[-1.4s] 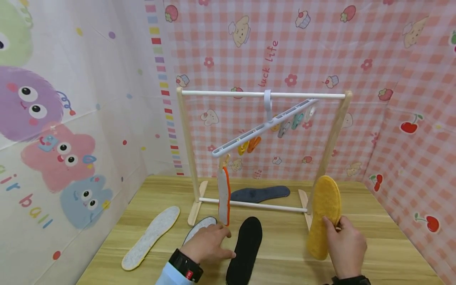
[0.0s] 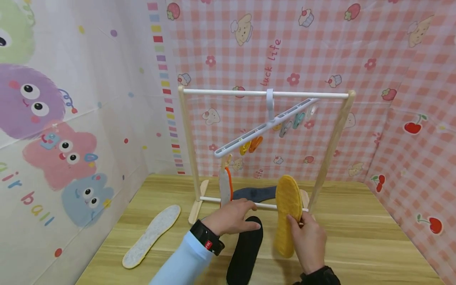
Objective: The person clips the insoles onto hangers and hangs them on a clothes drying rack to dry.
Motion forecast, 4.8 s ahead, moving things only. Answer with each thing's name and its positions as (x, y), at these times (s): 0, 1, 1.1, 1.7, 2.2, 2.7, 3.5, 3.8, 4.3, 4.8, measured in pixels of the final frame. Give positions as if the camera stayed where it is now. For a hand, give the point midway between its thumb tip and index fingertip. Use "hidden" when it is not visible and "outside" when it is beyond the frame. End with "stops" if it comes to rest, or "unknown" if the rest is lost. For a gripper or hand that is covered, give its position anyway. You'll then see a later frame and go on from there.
yellow insole: (288, 215) (281, 215) (281, 215) (279, 214) (278, 214) (276, 213) (275, 214) (274, 214) (273, 212) (271, 210)
white hanger with colored clips: (269, 125) (269, 125) (269, 125) (269, 125) (271, 124) (272, 125) (273, 126) (273, 126) (275, 127) (278, 127)
left hand: (256, 214) (257, 168) (254, 164) (250, 147) (241, 142) (240, 141) (244, 139) (246, 144) (245, 147) (250, 148)
right hand: (287, 211) (282, 211) (282, 211) (279, 210) (278, 209) (277, 209) (276, 210) (276, 209) (274, 209) (272, 206)

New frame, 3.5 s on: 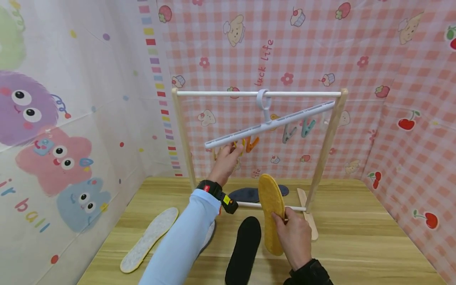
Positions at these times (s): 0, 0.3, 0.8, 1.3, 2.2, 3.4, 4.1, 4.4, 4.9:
yellow insole: (271, 214) (271, 213) (269, 212) (267, 209) (267, 209) (261, 208) (258, 201) (257, 199) (257, 197)
white hanger with colored clips: (268, 126) (268, 126) (270, 127) (273, 127) (279, 129) stops
left hand: (239, 140) (241, 144) (241, 148) (245, 148) (249, 148) stops
right hand: (272, 210) (272, 209) (271, 209) (269, 205) (268, 205) (262, 204) (259, 199) (258, 196) (256, 196)

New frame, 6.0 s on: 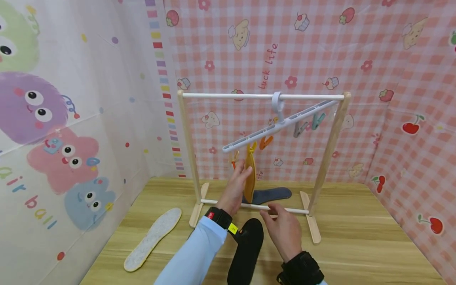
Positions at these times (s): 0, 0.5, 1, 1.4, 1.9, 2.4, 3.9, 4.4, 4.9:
left hand: (245, 161) (243, 171) (236, 184) (235, 193) (238, 202) (243, 209) (244, 241) (244, 244) (243, 245)
right hand: (262, 205) (266, 212) (267, 219) (267, 218) (267, 214) (270, 211) (268, 197) (264, 196) (260, 197)

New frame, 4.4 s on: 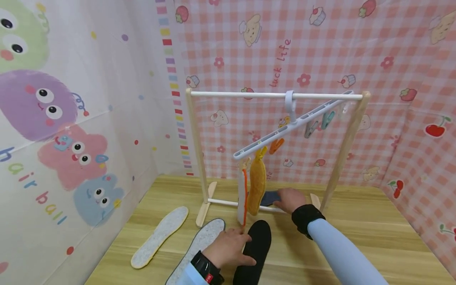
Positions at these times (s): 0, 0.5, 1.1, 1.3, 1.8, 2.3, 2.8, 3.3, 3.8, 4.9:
dark blue insole: (270, 198) (270, 199) (270, 197) (270, 198) (293, 195) (299, 202) (299, 201) (300, 203) (303, 207) hidden
left hand: (251, 247) (250, 248) (250, 252) (250, 254) (249, 256) (251, 258) (253, 259) (256, 261) (257, 263) (265, 266)
right hand: (272, 197) (268, 199) (263, 198) (263, 197) (262, 198) (264, 195) (266, 192) (268, 194) (270, 194) (274, 183)

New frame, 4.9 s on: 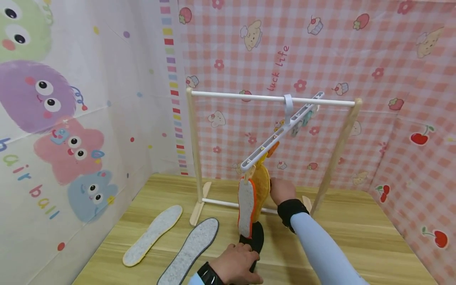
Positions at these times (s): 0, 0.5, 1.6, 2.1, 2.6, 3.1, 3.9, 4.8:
dark blue insole: hidden (270, 176) (276, 182) (279, 183) (281, 185) (284, 187) (285, 191) (285, 196)
left hand: (259, 265) (261, 265) (263, 256) (263, 241) (265, 228) (274, 211) (282, 189) (279, 166)
right hand: (268, 184) (272, 181) (275, 180) (278, 182) (279, 182) (282, 187) (282, 189) (283, 193)

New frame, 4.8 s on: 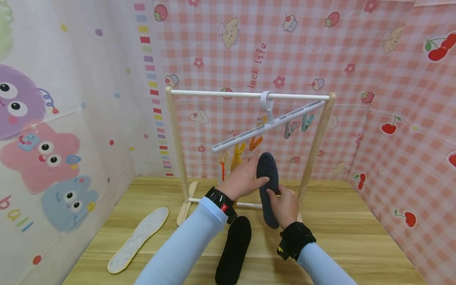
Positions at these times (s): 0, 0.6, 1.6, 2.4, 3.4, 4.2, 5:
left hand: (261, 162) (254, 146) (256, 141) (254, 135) (250, 136) (256, 138) (254, 138)

